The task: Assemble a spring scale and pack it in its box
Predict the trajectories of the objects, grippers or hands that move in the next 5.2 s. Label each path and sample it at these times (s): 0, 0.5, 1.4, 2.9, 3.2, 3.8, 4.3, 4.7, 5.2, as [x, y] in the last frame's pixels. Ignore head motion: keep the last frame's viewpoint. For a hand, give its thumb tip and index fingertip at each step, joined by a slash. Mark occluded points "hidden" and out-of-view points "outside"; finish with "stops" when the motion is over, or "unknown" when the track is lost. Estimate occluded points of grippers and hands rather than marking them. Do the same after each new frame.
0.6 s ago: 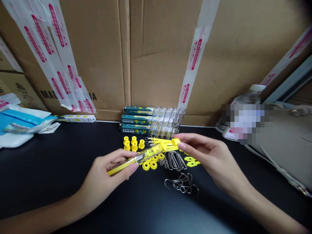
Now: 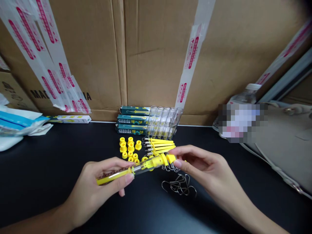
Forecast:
clear spring scale tube with yellow rod and hook: [133, 170] [133, 171] [133, 171] [134, 172] [137, 178] [135, 174] stops
yellow plastic end cap: [171, 159] [170, 160] [170, 160] [170, 161] [174, 171] [171, 165] stops
left hand: [133, 173]/[134, 169] [134, 175]/[135, 169] [134, 177]/[135, 170] [135, 177]/[136, 170] [135, 183]/[139, 175] [135, 180]/[138, 171] stops
right hand: [172, 160]/[168, 155] [171, 162]/[168, 157] [171, 165]/[169, 157] [172, 162]/[170, 160] [173, 163]/[178, 182] [165, 178]/[164, 157] [170, 164]/[168, 164] [170, 165]/[168, 164] [169, 168]/[169, 162]

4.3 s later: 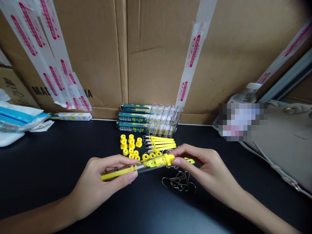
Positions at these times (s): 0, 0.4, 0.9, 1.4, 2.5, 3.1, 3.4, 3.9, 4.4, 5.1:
clear spring scale tube with yellow rod and hook: [136, 168] [135, 168] [136, 169] [137, 172] [137, 170] [137, 174] [137, 173] [137, 181] [136, 172] [135, 172]
yellow plastic end cap: [170, 159] [170, 158] [172, 159] [173, 164] [172, 163] [172, 169] [173, 170] [177, 177] [175, 166] [171, 165]
left hand: [136, 173]/[138, 166] [136, 173]/[138, 165] [136, 174]/[138, 165] [137, 177]/[140, 169] [136, 175]/[136, 168] [134, 177]/[129, 177] [134, 177]/[127, 178] [136, 183]/[130, 181] [135, 176]/[130, 175] [135, 175]/[130, 174]
right hand: [170, 159]/[168, 160] [170, 161]/[169, 159] [169, 164]/[169, 158] [175, 158]/[177, 172] [175, 169]/[169, 165] [174, 165]/[176, 178] [176, 173]/[176, 176] [180, 169]/[188, 189] [173, 173]/[170, 164] [166, 173]/[165, 163]

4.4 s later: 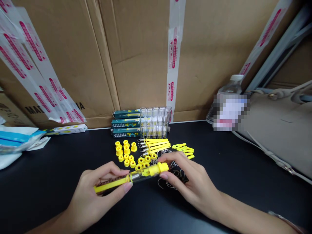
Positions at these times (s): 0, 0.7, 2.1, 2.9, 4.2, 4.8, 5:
yellow plastic end cap: [164, 168] [161, 167] [159, 160] [159, 159] [159, 157] [159, 159] [160, 161]
left hand: [128, 182]/[124, 182] [129, 181]/[124, 181] [128, 179]/[121, 181] [127, 181]/[121, 180] [126, 182]/[118, 182] [126, 177]/[128, 177] [128, 177]/[130, 177]
right hand: [163, 174]/[160, 166] [157, 176]/[155, 166] [154, 166]/[152, 156] [154, 163]/[151, 156] [156, 162]/[162, 163] [157, 162]/[153, 152] [157, 164]/[153, 156]

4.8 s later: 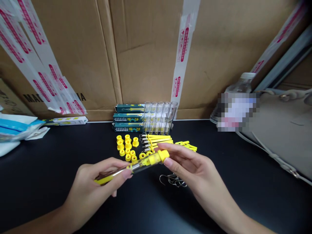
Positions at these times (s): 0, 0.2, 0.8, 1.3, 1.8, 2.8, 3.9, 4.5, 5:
left hand: [128, 171]/[129, 172] [130, 172]/[131, 172] [129, 174]/[128, 171] [126, 178]/[118, 179] [128, 175]/[118, 180] [129, 175]/[119, 180] [130, 175]/[119, 180] [128, 176]/[119, 180] [131, 174]/[129, 170]
right hand: [162, 158]/[158, 147] [162, 160]/[158, 152] [161, 162]/[158, 146] [158, 165]/[156, 150] [155, 167]/[154, 151] [157, 166]/[156, 149] [157, 164]/[160, 150] [158, 162]/[159, 145] [160, 159]/[158, 146]

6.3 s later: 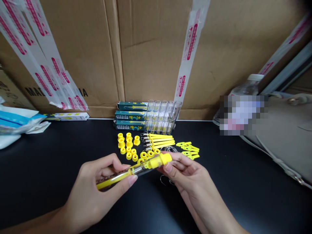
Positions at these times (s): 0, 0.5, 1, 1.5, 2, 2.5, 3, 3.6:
clear spring scale tube with yellow rod and hook: [131, 172] [132, 172] [133, 170] [133, 170] [133, 172] [134, 171] [134, 170] [138, 181]
yellow plastic end cap: [167, 158] [166, 157] [167, 156] [166, 156] [168, 158] [169, 155] [169, 155] [167, 151]
left hand: [133, 176]/[118, 181] [133, 175]/[120, 179] [135, 172]/[130, 173] [134, 172]/[132, 169] [133, 175]/[129, 174] [135, 175]/[124, 178] [136, 174]/[126, 178] [140, 184]/[130, 190]
right hand: [161, 161]/[160, 156] [163, 161]/[162, 151] [165, 159]/[163, 150] [170, 157]/[163, 149] [165, 162]/[160, 150] [166, 157]/[160, 150] [167, 159]/[162, 147] [166, 156]/[162, 143]

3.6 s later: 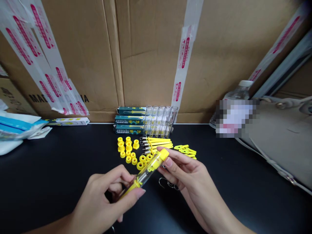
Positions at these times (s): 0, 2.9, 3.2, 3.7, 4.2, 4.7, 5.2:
clear spring scale tube with yellow rod and hook: [137, 183] [136, 201] [137, 190] [125, 172] [127, 180] stops
yellow plastic end cap: [164, 154] [159, 160] [159, 150] [144, 134] [149, 138] [151, 141] [152, 141]
right hand: [163, 158]/[159, 146] [160, 168]/[158, 163] [170, 151]/[167, 136] [169, 162]/[167, 157] [166, 170]/[167, 150] [167, 168]/[170, 153] [170, 169]/[169, 152]

